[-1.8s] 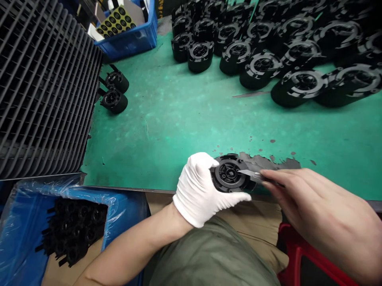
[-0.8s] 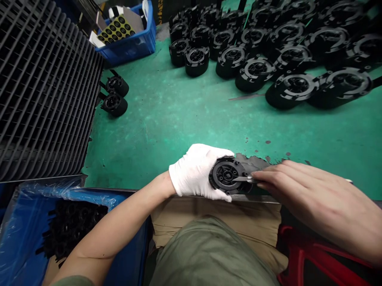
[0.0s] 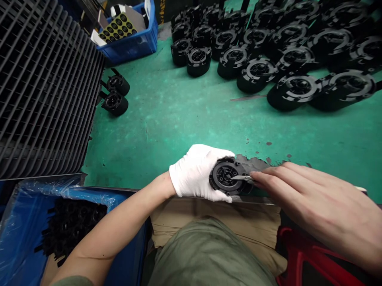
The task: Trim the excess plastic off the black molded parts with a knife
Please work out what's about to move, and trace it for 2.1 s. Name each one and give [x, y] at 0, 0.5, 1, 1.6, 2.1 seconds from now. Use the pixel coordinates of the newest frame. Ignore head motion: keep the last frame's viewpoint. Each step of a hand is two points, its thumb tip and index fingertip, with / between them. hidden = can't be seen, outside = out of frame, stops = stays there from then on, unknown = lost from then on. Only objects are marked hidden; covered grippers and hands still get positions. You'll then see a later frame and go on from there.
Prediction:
metal trimming knife: [249, 179] [252, 180] [254, 196] [247, 191] [265, 216]
left hand: [240, 207]/[234, 165] [242, 207]/[233, 168] [250, 207]/[230, 156] [245, 206]/[229, 155] [247, 205]/[229, 160]
right hand: [281, 190]/[250, 176] [275, 185]/[254, 178] [267, 206]/[254, 196] [257, 209]/[245, 192] [248, 209]/[243, 189]

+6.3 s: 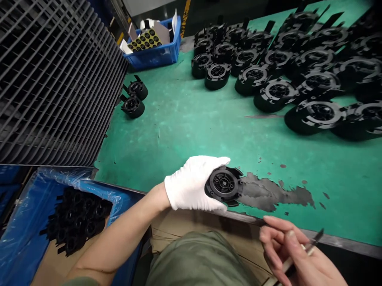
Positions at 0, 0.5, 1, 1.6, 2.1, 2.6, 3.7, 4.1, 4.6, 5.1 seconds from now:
black round molded plastic part: [224, 184] [235, 185] [233, 187] [229, 185] [224, 179] [213, 172] [222, 176] stops
metal trimming knife: hidden hidden [297, 257] [302, 248] [303, 225] [305, 202] [252, 175] [253, 184] [256, 178] [249, 171]
left hand: [229, 211]/[229, 162] [240, 203]/[237, 157] [237, 202]/[239, 162] [227, 198]/[237, 165] [228, 200]/[224, 155] [209, 188]/[205, 156] [235, 203]/[220, 161] [236, 203]/[221, 163] [240, 204]/[221, 168] [242, 203]/[223, 168]

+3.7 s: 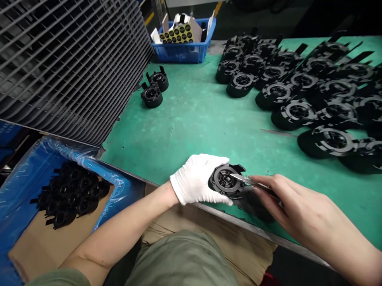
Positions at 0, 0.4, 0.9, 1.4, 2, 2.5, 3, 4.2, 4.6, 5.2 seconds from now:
metal trimming knife: [258, 185] [257, 194] [262, 189] [254, 181] [248, 173] [247, 174] [249, 184] [249, 180] [249, 181] [252, 188]
left hand: [236, 208]/[227, 167] [238, 208]/[228, 169] [244, 209]/[227, 173] [246, 209]/[230, 174] [238, 208]/[230, 171] [236, 206]/[230, 169] [235, 206]/[230, 168] [235, 206]/[229, 167] [237, 208]/[232, 172] [240, 212]/[226, 165]
right hand: [257, 192]/[250, 184] [258, 202]/[249, 192] [261, 197]/[254, 187] [277, 191]/[250, 174] [273, 168]/[242, 169] [276, 169]/[244, 168] [285, 190]/[252, 177] [290, 198]/[249, 178] [289, 200]/[249, 180] [265, 217]/[251, 187]

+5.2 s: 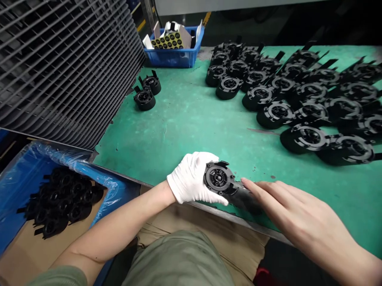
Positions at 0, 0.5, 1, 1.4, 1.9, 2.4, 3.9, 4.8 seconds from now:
left hand: [230, 207]/[217, 163] [238, 209]/[224, 175] [234, 208]/[225, 166] [235, 207]/[225, 168] [234, 207]/[225, 168] [235, 207]/[225, 167] [223, 202]/[229, 160] [223, 193]/[228, 162]
right hand: [254, 210]/[241, 183] [265, 199]/[238, 182] [266, 197]/[236, 178] [266, 201]/[234, 182] [261, 196]/[236, 179] [241, 192]/[226, 178] [251, 198]/[244, 184] [278, 211]/[240, 187]

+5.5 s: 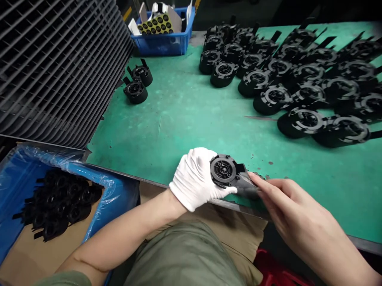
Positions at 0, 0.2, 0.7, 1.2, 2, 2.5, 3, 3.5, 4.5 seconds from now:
black round molded plastic part: [224, 170] [226, 170] [226, 177] [228, 179] [227, 177] [229, 173] stops
metal trimming knife: [254, 187] [248, 192] [240, 186] [241, 187] [243, 185] [264, 178] [249, 177] [245, 174] [276, 186]
left hand: [239, 193]/[216, 159] [240, 198]/[222, 156] [249, 201]/[225, 175] [242, 192]/[221, 169] [241, 190]/[218, 166] [225, 192]/[242, 154] [223, 190]/[245, 153] [223, 189]/[244, 155] [237, 202]/[229, 162]
right hand: [263, 195]/[248, 172] [251, 203]/[244, 179] [255, 208]/[242, 193] [263, 214]/[239, 197] [277, 215]/[254, 213] [272, 184]/[261, 178] [274, 182]/[247, 172] [283, 181]/[243, 172] [275, 193]/[260, 176]

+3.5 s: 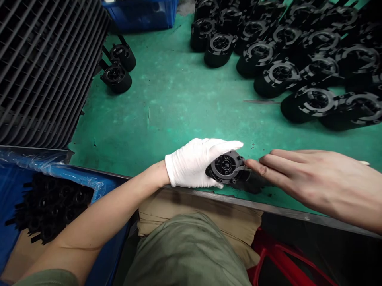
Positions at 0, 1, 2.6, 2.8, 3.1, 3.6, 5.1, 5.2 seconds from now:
black round molded plastic part: [226, 166] [224, 164] [222, 163] [222, 164] [222, 162] [223, 163] [217, 162] [217, 162]
metal trimming knife: [244, 165] [277, 177] [242, 168] [247, 173] [235, 183] [271, 198] [236, 169] [238, 171]
left hand: [220, 182]/[243, 145] [235, 196]/[226, 153] [239, 196]/[219, 161] [239, 197]/[223, 159] [240, 196]/[228, 161] [240, 196]/[225, 164] [224, 189]/[222, 148] [223, 190]/[222, 148]
right hand: [285, 171]/[242, 164] [275, 184]/[260, 166] [280, 191]/[244, 169] [264, 180]/[243, 172] [245, 188]/[232, 177] [252, 193]/[238, 173] [273, 196]/[236, 163] [273, 197]/[238, 161]

